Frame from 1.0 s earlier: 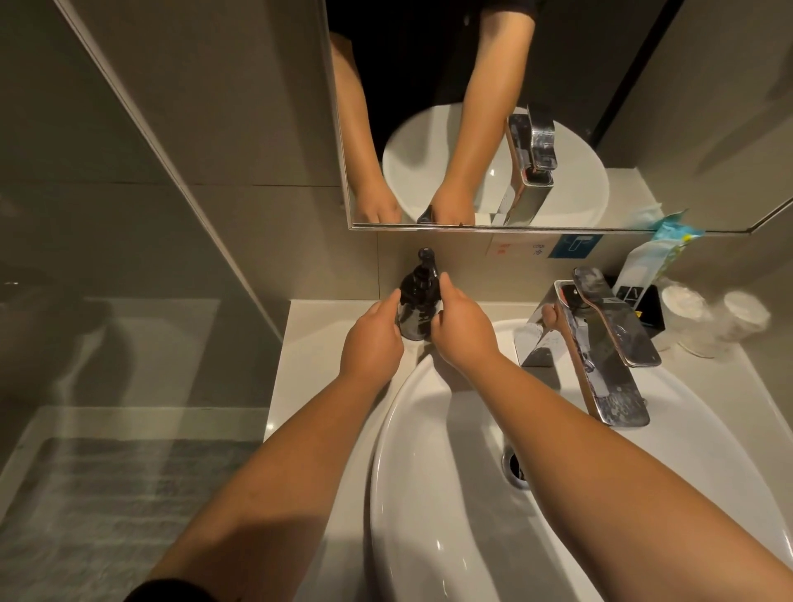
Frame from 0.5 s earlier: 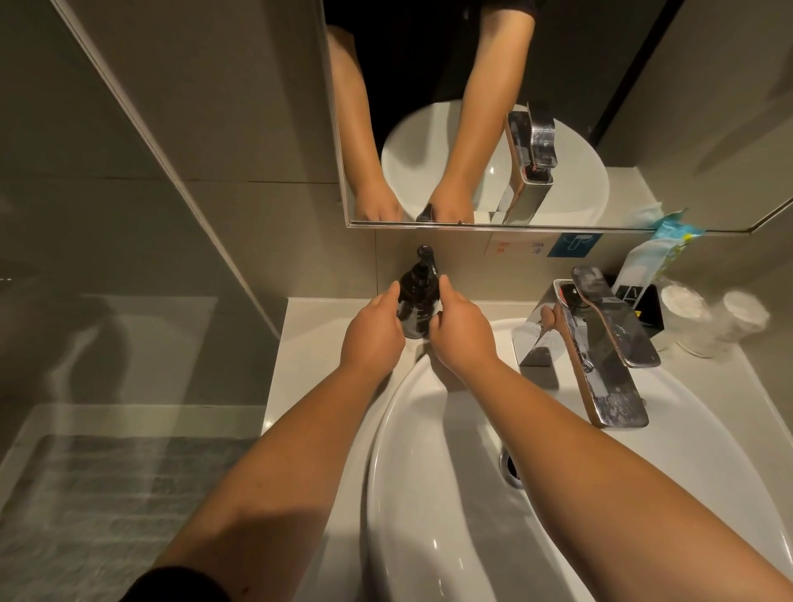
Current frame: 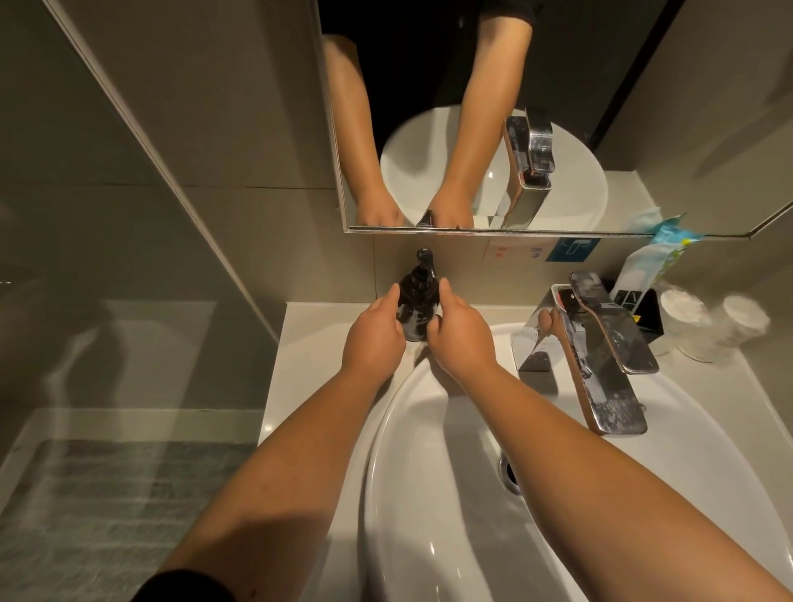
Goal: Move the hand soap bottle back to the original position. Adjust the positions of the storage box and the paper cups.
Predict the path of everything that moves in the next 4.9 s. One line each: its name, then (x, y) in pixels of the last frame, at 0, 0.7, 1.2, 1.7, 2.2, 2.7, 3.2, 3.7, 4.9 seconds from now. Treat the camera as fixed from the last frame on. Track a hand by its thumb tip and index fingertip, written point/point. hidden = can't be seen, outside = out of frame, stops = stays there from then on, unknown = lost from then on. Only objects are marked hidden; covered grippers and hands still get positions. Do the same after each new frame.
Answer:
black storage box with toiletries: (642, 317) (642, 317) (642, 317) (642, 317) (642, 317) (642, 317) (642, 317) (633, 317) (616, 314)
left hand: (389, 317)/(395, 279) (393, 314)/(392, 279) (406, 332)/(392, 296) (459, 446)/(438, 383) (676, 521)/(620, 452) (719, 431)/(676, 376) (672, 368)/(651, 336) (643, 363)/(627, 336) (629, 359)/(612, 325)
right hand: (436, 312)/(442, 274) (439, 315)/(445, 276) (440, 327)/(441, 295) (493, 457)/(504, 410) (691, 499)/(693, 442) (734, 425)/(735, 384) (711, 365)/(718, 339) (648, 345)/(648, 312) (636, 346)/(633, 309)

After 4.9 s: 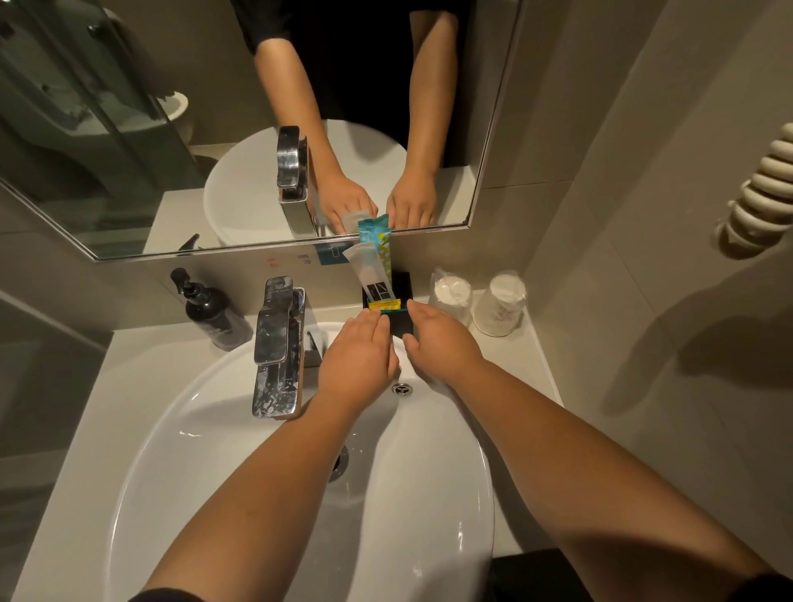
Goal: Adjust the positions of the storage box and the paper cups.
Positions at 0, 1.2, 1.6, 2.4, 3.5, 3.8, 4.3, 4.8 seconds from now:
wrapped white paper cup: (501, 304) (501, 304) (501, 304) (501, 304) (498, 307) (496, 307) (498, 300) (511, 285)
left hand: (388, 346)/(382, 316) (395, 371)/(389, 338) (395, 372)/(386, 341) stops
right hand: (406, 332)/(410, 298) (462, 302)/(452, 268) (451, 309)/(455, 290) (454, 305)/(436, 280) (509, 303)/(503, 283) (510, 303)/(508, 294) (516, 301)/(512, 284) (453, 305)/(444, 281)

